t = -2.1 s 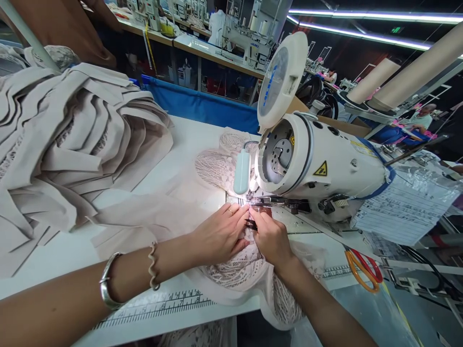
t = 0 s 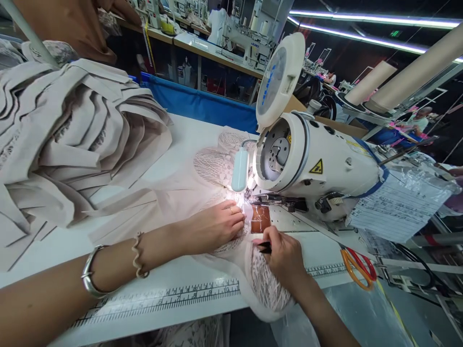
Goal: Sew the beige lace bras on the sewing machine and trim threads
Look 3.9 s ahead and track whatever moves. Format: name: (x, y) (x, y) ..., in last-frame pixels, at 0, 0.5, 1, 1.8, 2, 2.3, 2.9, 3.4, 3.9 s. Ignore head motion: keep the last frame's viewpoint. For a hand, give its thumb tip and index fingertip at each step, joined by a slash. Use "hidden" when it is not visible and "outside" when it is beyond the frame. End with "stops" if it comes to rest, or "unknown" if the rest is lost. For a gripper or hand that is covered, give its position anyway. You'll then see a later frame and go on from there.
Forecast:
beige lace bra: (220, 157) (220, 157) (220, 157) (220, 157) (220, 157) (220, 157) (220, 157) (221, 150) (152, 120)
beige lace bra: (242, 246) (246, 236) (245, 229) (249, 224) (249, 222) (249, 217) (250, 214) (250, 213) (249, 219)
black thread snips: (264, 247) (259, 228) (260, 224) (268, 232) (266, 230) (264, 222) (264, 223) (287, 211) (212, 237)
left hand: (242, 231)/(239, 233) (243, 229)/(237, 233) (244, 233)/(238, 222) (248, 240)/(244, 219) (246, 240)/(242, 218) (245, 231)/(244, 216) (245, 225)/(240, 216) (224, 161)/(221, 157) (103, 65)/(150, 78)
right hand: (260, 236)/(262, 243) (268, 228)/(248, 205) (267, 223)/(247, 208) (275, 229)/(257, 214) (276, 228)/(249, 212) (273, 221)/(250, 206) (273, 218)/(249, 210) (279, 212)/(278, 208) (208, 230)/(204, 260)

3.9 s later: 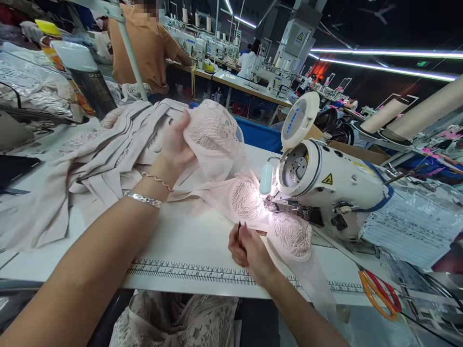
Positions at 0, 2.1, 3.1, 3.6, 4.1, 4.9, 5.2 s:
beige lace bra: (213, 140) hidden hidden outside outside outside outside
black thread snips: (242, 227) outside hidden outside outside outside outside
left hand: (193, 108)/(214, 114) outside outside outside outside (210, 345)/outside outside
right hand: (239, 220)/(233, 245) outside outside outside outside outside outside

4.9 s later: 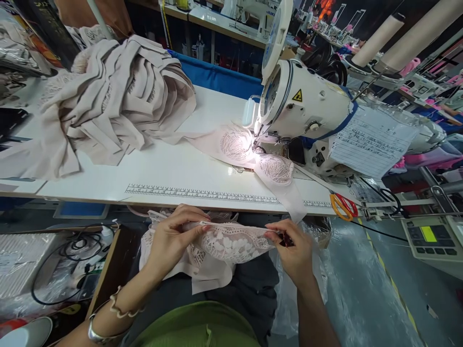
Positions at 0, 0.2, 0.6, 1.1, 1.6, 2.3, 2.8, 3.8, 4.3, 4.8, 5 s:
beige lace bra: (221, 247) (218, 249) (230, 262) (234, 262) (238, 256) (243, 257) (246, 257) (239, 251) (220, 250) (208, 250) (209, 241)
black thread snips: (285, 239) (287, 237) (278, 248) (282, 246) (290, 238) (301, 233) (283, 240) (267, 265) (254, 252) (245, 244) (247, 236)
left hand: (208, 224)/(208, 226) (210, 227)/(210, 228) (241, 275)/(247, 246) (247, 241)/(236, 253) (247, 244)/(230, 255) (263, 234)/(262, 243) (262, 235)/(261, 244) (257, 221)/(253, 228) unknown
right hand: (266, 229)/(266, 229) (269, 230)/(270, 236) (257, 253)/(262, 257) (261, 248)/(267, 247) (269, 230)/(279, 237) (286, 222)/(275, 234) (265, 232)/(264, 232) (254, 266)/(266, 272) unknown

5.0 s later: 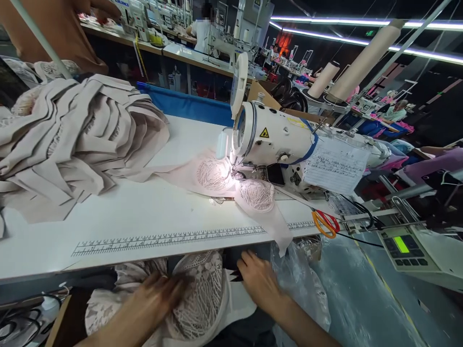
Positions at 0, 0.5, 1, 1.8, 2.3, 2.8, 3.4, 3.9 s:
beige lace bra: (190, 297) (195, 237) stops
beige lace bra: (235, 188) (233, 188) (233, 189) (231, 188) (233, 193) (230, 192) (226, 189) (219, 185)
black thread snips: (236, 276) (252, 183) (251, 193) (245, 188) (245, 191) (243, 193) (248, 194) (244, 195)
left hand: (168, 290)/(181, 292) (222, 195)/(225, 197) (219, 189)/(226, 191) (222, 181)/(225, 187) (224, 196)/(233, 186) (220, 180)/(227, 183) (229, 191)/(228, 198) (225, 180)/(229, 187)
right hand: (242, 268)/(240, 273) (252, 185)/(249, 179) (253, 190)/(239, 184) (245, 189)/(243, 190) (251, 190)/(238, 184) (253, 191)/(236, 184) (250, 190)/(236, 185) (244, 185)/(235, 191)

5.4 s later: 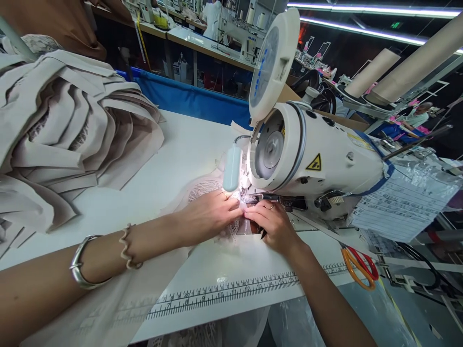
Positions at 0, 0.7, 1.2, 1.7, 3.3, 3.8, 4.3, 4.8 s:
beige lace bra: (221, 200) (218, 192) (218, 189) (216, 180) (219, 159) stops
beige lace bra: hidden hidden hidden hidden outside hidden outside (198, 309)
black thread snips: (263, 233) (263, 233) (266, 237) (264, 231) (307, 201) (301, 253) outside (234, 305)
left hand: (226, 211)/(235, 217) (232, 210)/(234, 205) (232, 224)/(245, 225) (228, 211)/(241, 212) outside unknown
right hand: (260, 215)/(244, 218) (256, 216)/(245, 221) (256, 218)/(250, 229) (263, 216)/(245, 215) (310, 204)/(299, 191) (299, 251)/(283, 239) outside (214, 293)/(218, 300)

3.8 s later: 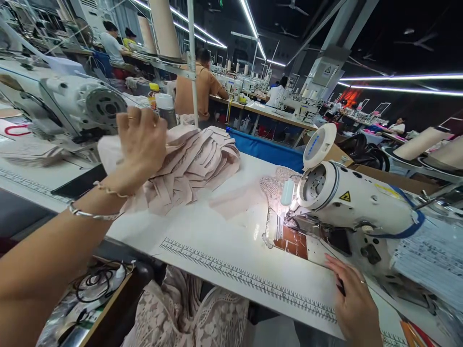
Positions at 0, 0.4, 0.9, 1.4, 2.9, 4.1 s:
beige lace bra: (141, 159) (241, 267) (257, 271) (262, 271) (268, 274) (277, 280)
black thread snips: (340, 285) (296, 322) (279, 281) (277, 267) (281, 278) (290, 245)
left hand: (166, 130)/(163, 129) (230, 216)/(242, 209) (255, 279)/(250, 294) (260, 274)/(246, 288) (231, 196)/(236, 192) (286, 258)/(286, 234)
right hand: (338, 284)/(321, 264) (265, 315)/(250, 344) (269, 262)/(266, 277) (266, 257)/(266, 275) (281, 278)/(276, 285) (294, 240)/(289, 237)

